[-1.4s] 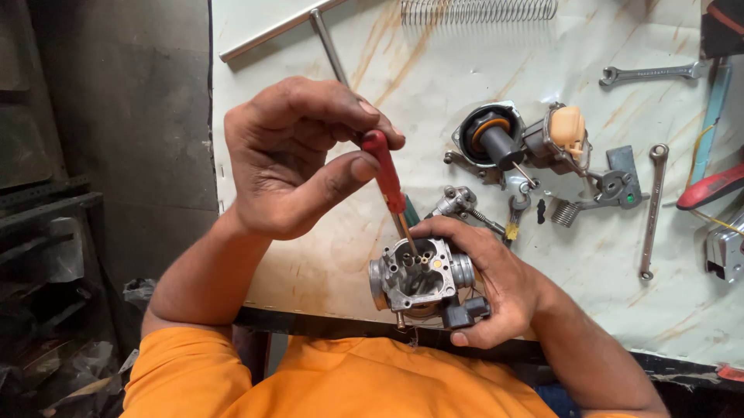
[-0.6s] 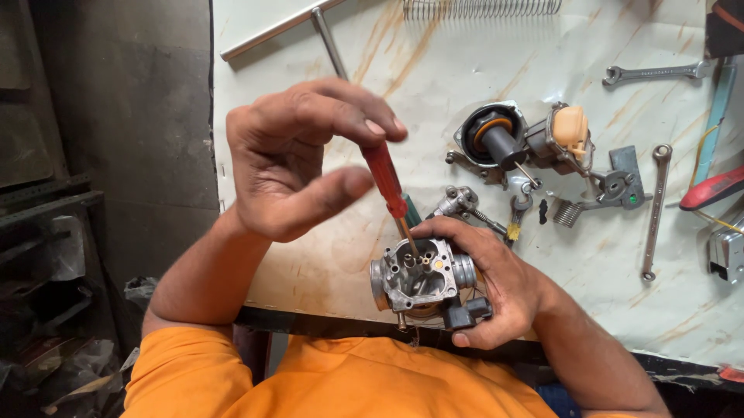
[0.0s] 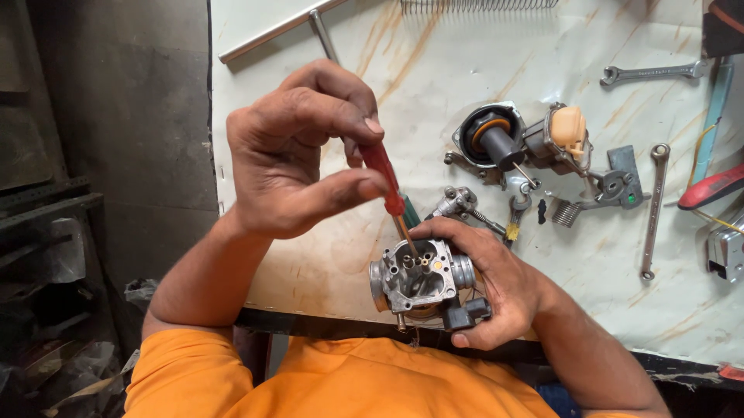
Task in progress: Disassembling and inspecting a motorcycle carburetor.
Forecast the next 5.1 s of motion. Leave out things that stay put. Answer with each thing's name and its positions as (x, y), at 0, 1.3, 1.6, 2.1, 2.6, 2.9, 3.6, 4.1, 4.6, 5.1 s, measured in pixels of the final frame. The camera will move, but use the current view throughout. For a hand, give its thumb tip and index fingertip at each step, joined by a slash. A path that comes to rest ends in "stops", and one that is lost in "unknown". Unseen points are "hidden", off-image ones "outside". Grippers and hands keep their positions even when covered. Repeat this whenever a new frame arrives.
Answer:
red-handled screwdriver: (391, 197) (389, 210) (389, 210) (387, 212) (390, 201) (388, 206) (386, 202) (384, 205) (389, 210) (387, 215)
left hand: (374, 184)/(372, 132) (369, 190)/(379, 154) (370, 190)/(384, 153) (375, 196)/(375, 153) (373, 176)/(394, 144) (386, 198)/(388, 152) (376, 184)/(395, 144) (364, 186)/(399, 152) (379, 202)/(403, 155) (379, 205)/(398, 169)

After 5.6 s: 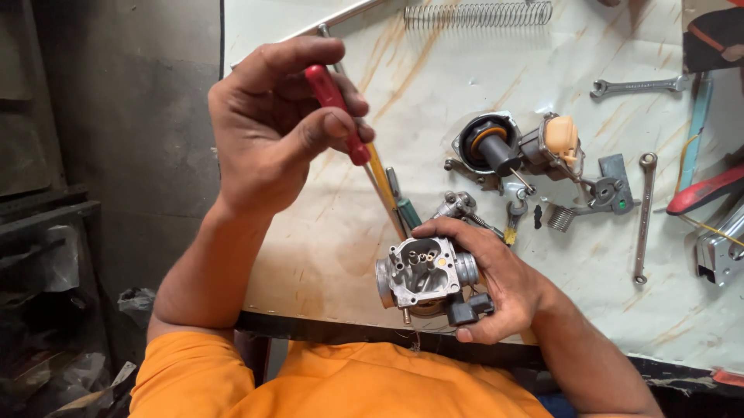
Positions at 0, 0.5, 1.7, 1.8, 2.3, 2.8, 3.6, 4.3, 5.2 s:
red-handled screwdriver: (353, 144) (374, 164) (377, 210) (376, 208) (373, 206) (355, 166) (393, 195) (394, 195) (389, 203)
left hand: (342, 121)/(335, 52) (375, 168)/(369, 109) (378, 236)/(378, 158) (377, 236)/(376, 154) (369, 202)/(374, 151) (335, 159)/(333, 83) (402, 224)/(392, 140) (407, 223)/(396, 145) (394, 196)/(396, 142)

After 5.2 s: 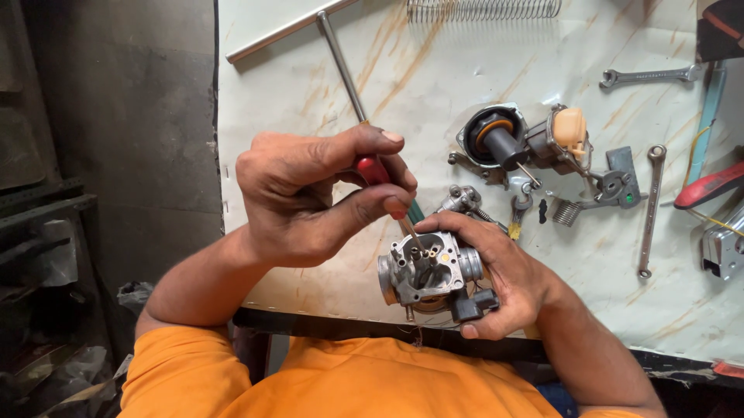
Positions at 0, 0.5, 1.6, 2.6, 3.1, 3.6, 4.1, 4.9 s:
red-handled screwdriver: (388, 197) (380, 170) (363, 174) (377, 166) (384, 162) stops
metal carburetor body: (429, 271) (428, 267) (477, 218) (448, 215) (445, 213) (453, 209) (455, 215) (459, 215)
beige plastic carburetor float: (568, 128) (568, 128) (568, 128) (568, 128) (568, 128) (578, 106) (629, 103) (630, 164)
left hand: (393, 191)/(394, 134) (389, 170)/(386, 111) (395, 135)/(401, 130) (421, 273)/(421, 162) (421, 276)/(413, 167) (425, 277)/(420, 159) (421, 279)/(421, 166) (428, 271)/(429, 164)
right hand: (471, 329)/(420, 227) (471, 328)/(422, 224) (427, 250)/(539, 192) (409, 261)/(510, 200) (601, 143)/(623, 129) (586, 121)/(601, 114) (647, 127)/(647, 116) (687, 164)/(694, 144)

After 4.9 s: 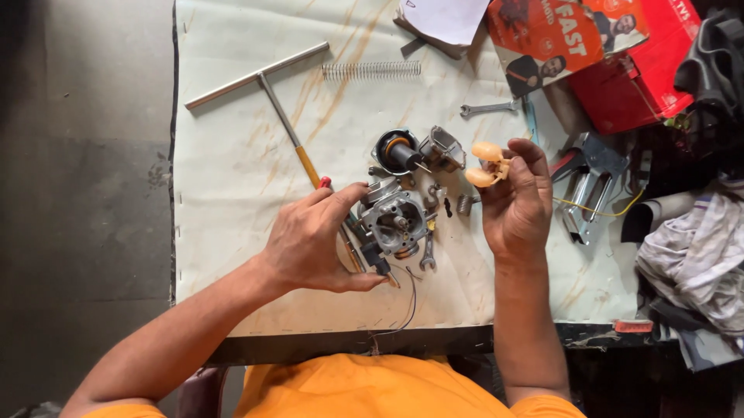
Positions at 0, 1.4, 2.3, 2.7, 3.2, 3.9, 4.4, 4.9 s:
metal carburetor body: (393, 221) (398, 221) (376, 234) (388, 223) (399, 228) (396, 228) (409, 230) (400, 232)
beige plastic carburetor float: (487, 165) (508, 155) (478, 156) (465, 138) (455, 127) (441, 133) stops
left hand: (381, 275)/(363, 185) (383, 269)/(371, 189) (306, 234)/(383, 220) (350, 285)/(369, 174) (356, 272)/(381, 178) (387, 289)/(373, 175) (393, 290)/(354, 168) (368, 259)/(375, 184)
right hand: (518, 161)/(517, 149) (524, 168)/(519, 131) (467, 164)/(490, 137) (465, 141)/(471, 122) (447, 146)/(467, 118) (414, 288)/(430, 175) (426, 289)/(431, 184) (392, 282)/(434, 186)

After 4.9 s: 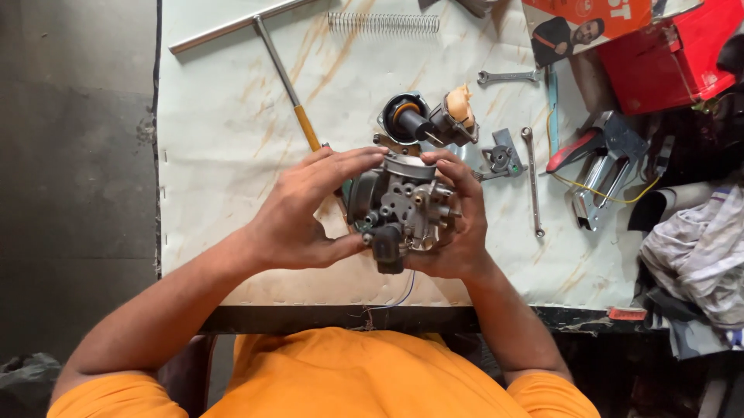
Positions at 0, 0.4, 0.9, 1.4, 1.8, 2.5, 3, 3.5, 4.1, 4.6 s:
red-handled screwdriver: (325, 157) (325, 157) (325, 157) (329, 167) (332, 173) (411, 208) (417, 210) (422, 208) (436, 210) (447, 211)
metal carburetor body: (402, 210) (410, 214) (410, 218) (413, 213) (436, 180) (380, 212) (377, 214) (375, 214) stops
left hand: (365, 237)/(379, 156) (356, 232)/(392, 167) (357, 234)/(391, 168) (349, 218)/(380, 159) (343, 185)/(323, 171) (373, 219)/(382, 177) (388, 230)/(393, 191) (396, 234)/(404, 201) (396, 253)/(411, 234) (409, 278)/(428, 249)
right hand: (389, 262)/(445, 162) (379, 267)/(454, 180) (377, 279)/(469, 171) (380, 262)/(469, 165) (414, 238)/(489, 141) (401, 266)/(372, 167) (396, 261)/(371, 175) stops

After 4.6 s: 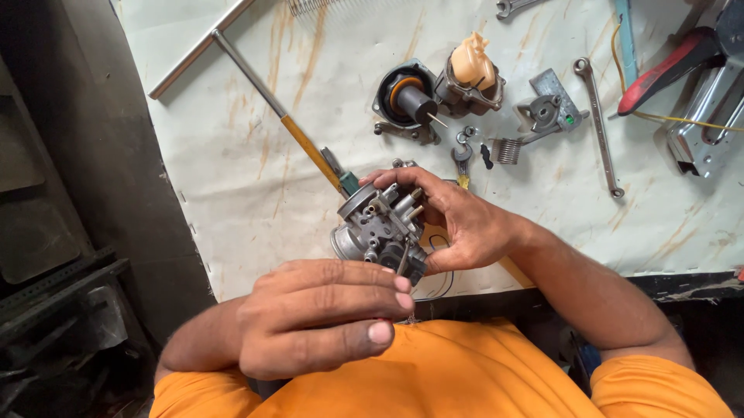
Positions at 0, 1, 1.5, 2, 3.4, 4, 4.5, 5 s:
red-handled screwdriver: (401, 269) (411, 307) (393, 268) (416, 298) (385, 295) (381, 289) (373, 289) (369, 298)
left hand: (379, 336)/(385, 315) (414, 338)/(423, 326) (384, 278)/(416, 271) (410, 305)/(432, 310) (395, 293)/(381, 280) (379, 290)/(362, 290) (385, 332)/(362, 328) (370, 312)/(366, 308)

